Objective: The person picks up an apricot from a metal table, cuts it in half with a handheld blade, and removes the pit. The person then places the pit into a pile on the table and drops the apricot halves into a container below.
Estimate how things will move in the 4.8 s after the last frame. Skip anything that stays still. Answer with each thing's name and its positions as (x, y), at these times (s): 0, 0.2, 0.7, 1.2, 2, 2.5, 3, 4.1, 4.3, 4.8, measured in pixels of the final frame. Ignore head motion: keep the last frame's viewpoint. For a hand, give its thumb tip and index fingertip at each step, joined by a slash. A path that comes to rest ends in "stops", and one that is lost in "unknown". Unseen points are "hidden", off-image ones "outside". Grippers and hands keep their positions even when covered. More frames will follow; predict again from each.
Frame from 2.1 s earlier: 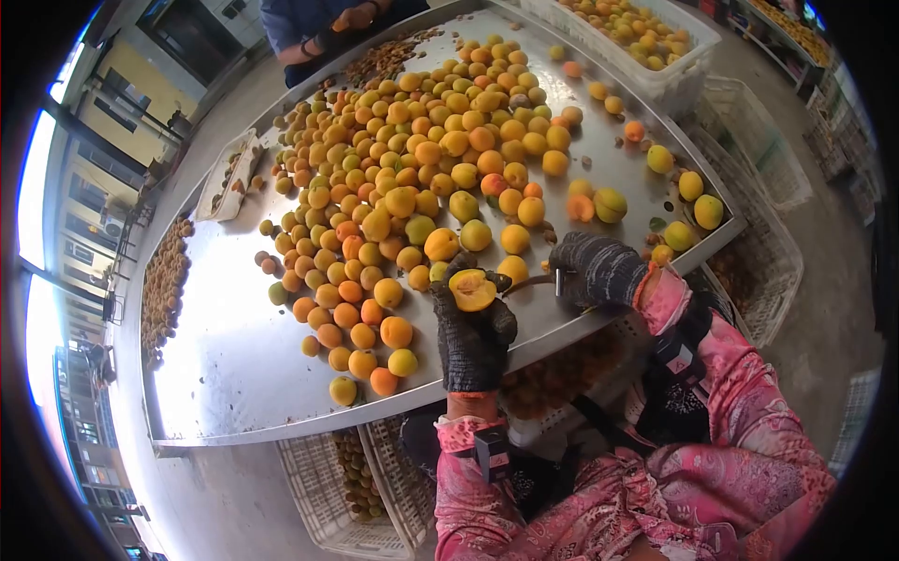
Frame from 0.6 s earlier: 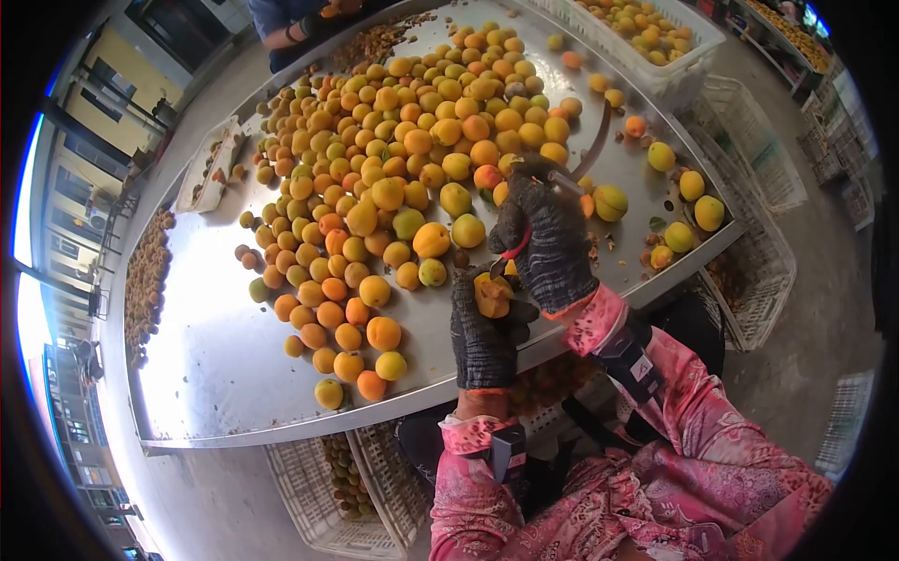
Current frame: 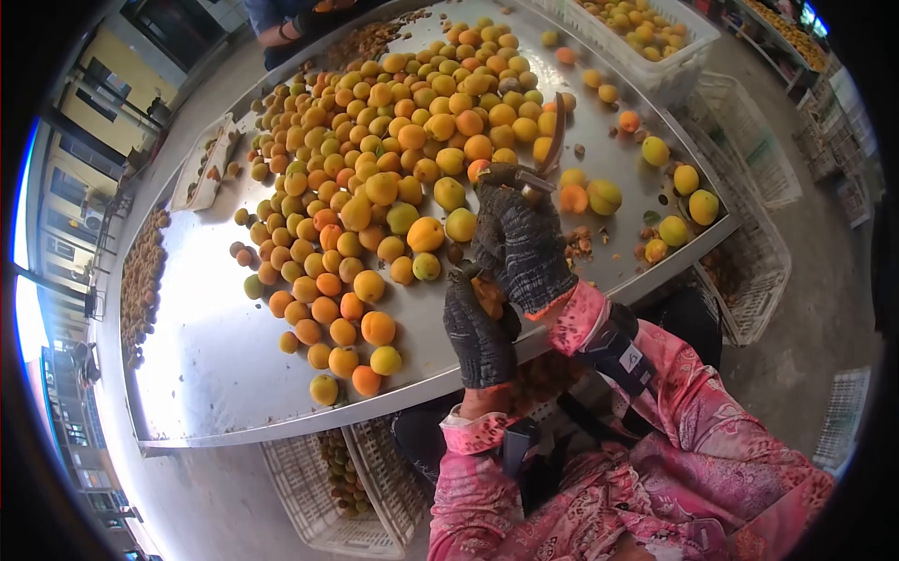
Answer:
curved knife with red handle: (542, 171) (554, 175) (547, 171) (533, 173) (532, 193) (501, 226) (581, 188) (524, 156) (498, 161) (483, 164)
cut apricot half: (487, 296) (494, 295) (504, 298) (493, 291) (491, 297) (512, 306) (504, 287) (507, 292) (514, 293) (508, 287)
left hand: (500, 289)/(470, 268) (508, 296)/(481, 265) (515, 296)/(498, 260) (501, 287)/(481, 277) (469, 275)/(479, 268) (536, 300)/(532, 271) (525, 286)/(518, 263) (484, 266)/(521, 273) (531, 281)/(518, 257) (533, 274)/(509, 253)
right hand: (490, 207)/(490, 180) (498, 210)/(490, 192) (491, 210)/(489, 192) (497, 207)/(490, 209) (480, 231)/(473, 216) (468, 278)/(457, 267) (527, 211)/(509, 183) (485, 208)/(473, 189) (470, 202)/(458, 192) (459, 190)/(447, 192)

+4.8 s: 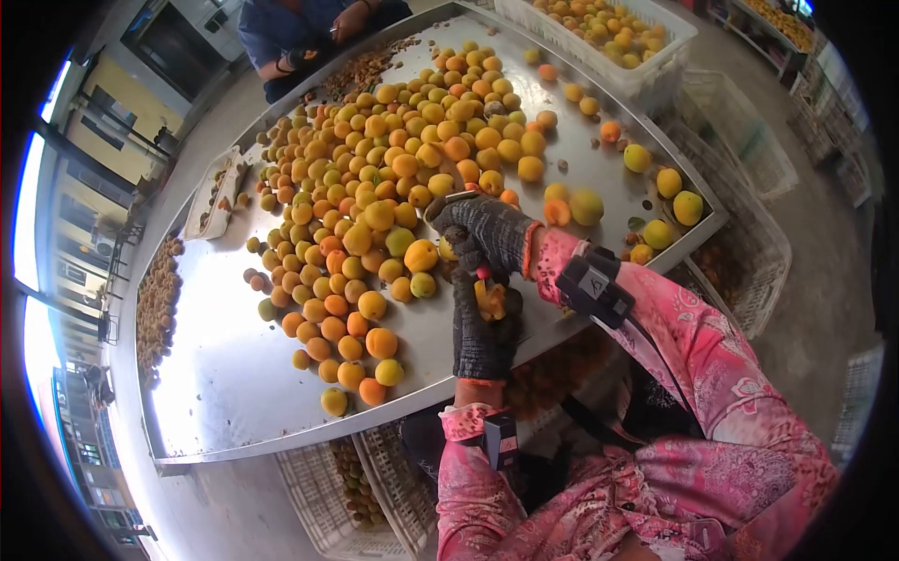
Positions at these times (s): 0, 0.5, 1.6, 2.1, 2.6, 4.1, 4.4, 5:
curved knife with red handle: (462, 189) (500, 176) (539, 283) (509, 203) (534, 265) (519, 287) (534, 252) (536, 259)
cut apricot half: (490, 299) (490, 302) (469, 301) (493, 305) (461, 299) (468, 303) (471, 319) hidden
left hand: (511, 286)/(491, 268) (479, 288)/(493, 287) (479, 297)/(457, 280) (507, 283)/(490, 277) (435, 286)/(452, 271) (429, 288)/(458, 276) (431, 300)/(474, 292) (537, 377)/(528, 357)
right hand: (441, 215)/(432, 217) (476, 227)/(472, 214) (485, 270)/(485, 255) (461, 226)/(456, 221) (479, 266)/(475, 248) (496, 305)/(487, 279) (532, 282)/(529, 258) (550, 291)/(547, 257)

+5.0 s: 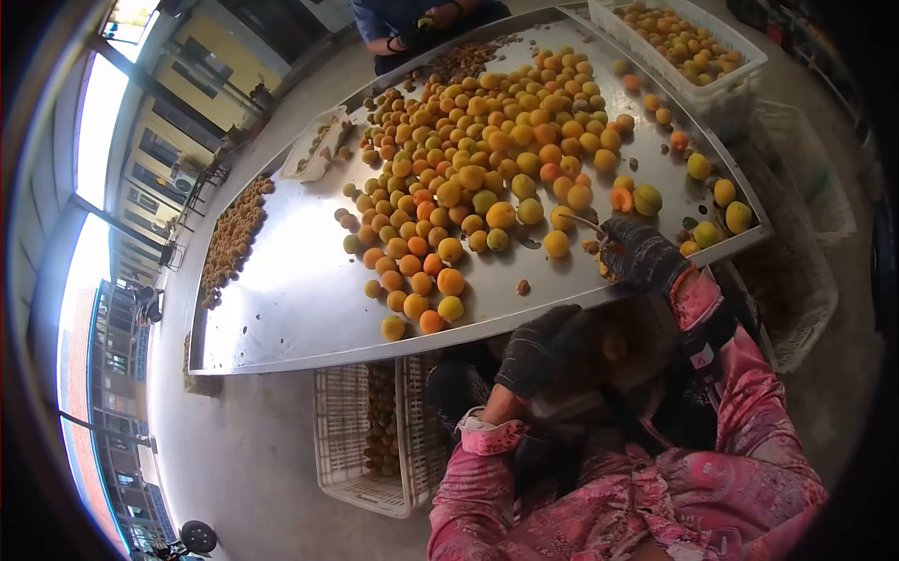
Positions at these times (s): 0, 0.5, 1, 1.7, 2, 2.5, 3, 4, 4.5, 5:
curved knife with red handle: (596, 229) (596, 221) (579, 214) (546, 219) (553, 223) (548, 234) (546, 234) (545, 239) (546, 240) (564, 255)
large orange apricot: (451, 282) (433, 262) (498, 234) (527, 232) (514, 228) (527, 231) (528, 238) (527, 231) (528, 231) (541, 231)
left hand: (577, 325)/(573, 311) (460, 277)/(431, 264) (502, 236)/(502, 235) (514, 230)/(525, 225) (503, 231)/(521, 229) (518, 238)/(525, 228) (529, 242)/(533, 233) (512, 232)/(534, 242) (512, 234)/(532, 243) (522, 232)/(532, 241)
right hand: (602, 257)/(605, 230) (601, 246)/(602, 223) (586, 248)/(586, 226) (559, 253)/(547, 234) (572, 262)/(559, 240) (562, 274)/(560, 250) (568, 276)/(549, 257) (565, 283)/(551, 252) (558, 273)/(553, 241) (561, 286)/(548, 262)

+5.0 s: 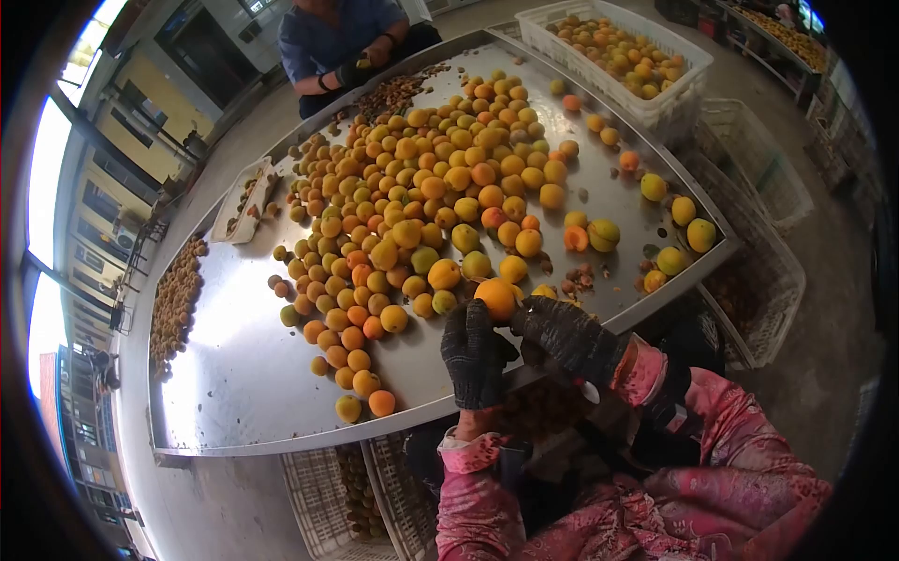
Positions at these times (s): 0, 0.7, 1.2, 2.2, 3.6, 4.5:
curved knife with red handle: (523, 320) hidden hidden hidden (526, 309) (549, 326)
large orange apricot: (494, 299) (481, 303) (492, 302) (491, 303) (513, 322) (532, 339)
left hand: (473, 305)/(485, 308) (476, 301)/(492, 307) (474, 303)/(502, 304) (466, 304)/(491, 299) (533, 339)/(507, 304) (524, 327)/(536, 310)
right hand: (524, 353)/(506, 331) (516, 352)/(504, 327) (528, 353)/(507, 329) (523, 349)/(506, 327) (515, 352)/(501, 303) (533, 366)/(527, 315)

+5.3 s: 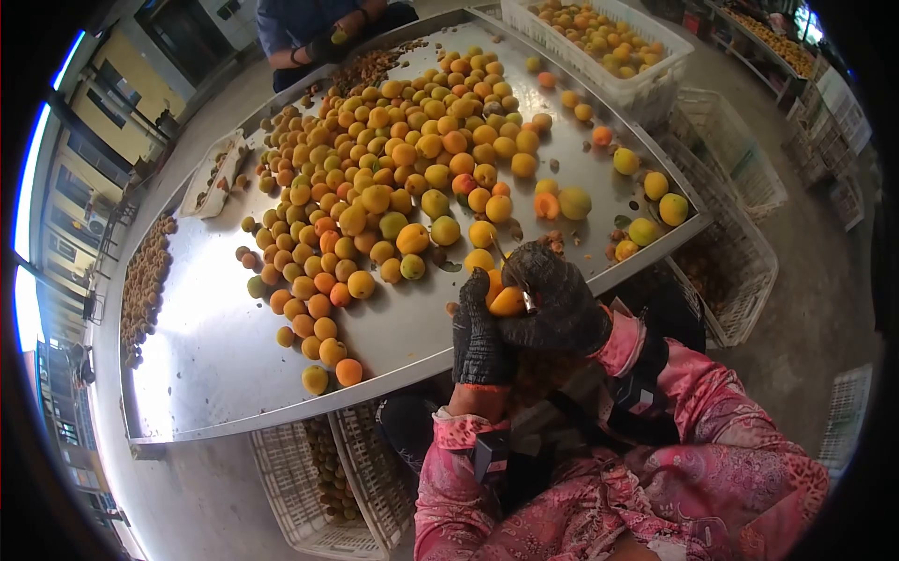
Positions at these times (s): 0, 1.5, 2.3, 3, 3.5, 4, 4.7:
curved knife with red handle: (517, 285) (533, 270) (529, 257) (537, 245) (531, 196) (517, 208) (571, 174)
large orange apricot: (503, 296) (475, 295) (494, 271) (468, 267) (488, 269) (473, 272) (485, 274)
left hand: (474, 275)/(504, 265) (444, 279)/(484, 281) (498, 286)/(491, 265) (486, 267)/(481, 262) (470, 269)/(497, 263) (476, 269)/(477, 258) (458, 266)/(479, 255)
right hand: (503, 322)/(506, 271) (513, 301)/(501, 269) (510, 292)/(503, 257) (514, 260)/(494, 229) (529, 169)/(506, 160) (502, 206)/(492, 191) (521, 190)/(510, 166)

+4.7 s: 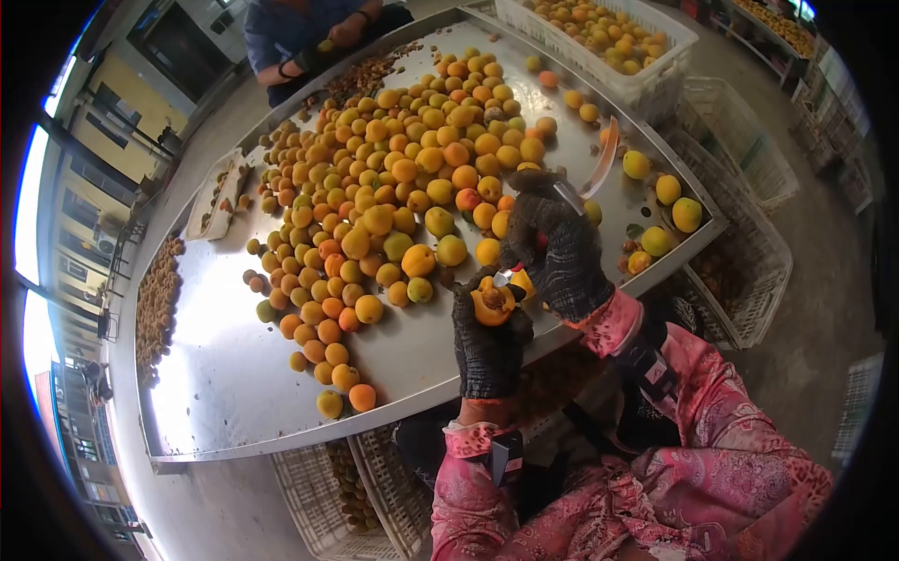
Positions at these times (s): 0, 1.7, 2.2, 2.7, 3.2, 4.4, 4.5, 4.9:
curved knife with red handle: (579, 199) (563, 211) (588, 183) (496, 267) (535, 222) (484, 271) stops
large orange apricot: (492, 302) (514, 307) (492, 301) (486, 297) (525, 326) hidden hidden hidden
yellow apricot: (487, 280) (487, 280) (487, 280) (487, 280) (487, 280) (450, 280) stops
left hand: (463, 295)/(486, 280) (525, 307)/(506, 289) (474, 285)/(491, 282) (456, 287)/(488, 279) (512, 315)/(513, 298) (476, 297)/(470, 278) (473, 299)/(473, 279) (472, 294)/(437, 265)
right hand: (524, 221)/(512, 192) (512, 246)/(503, 230) (523, 226)/(520, 211) (495, 300)/(499, 275) (528, 263)/(528, 262) (515, 314)/(491, 292) stops

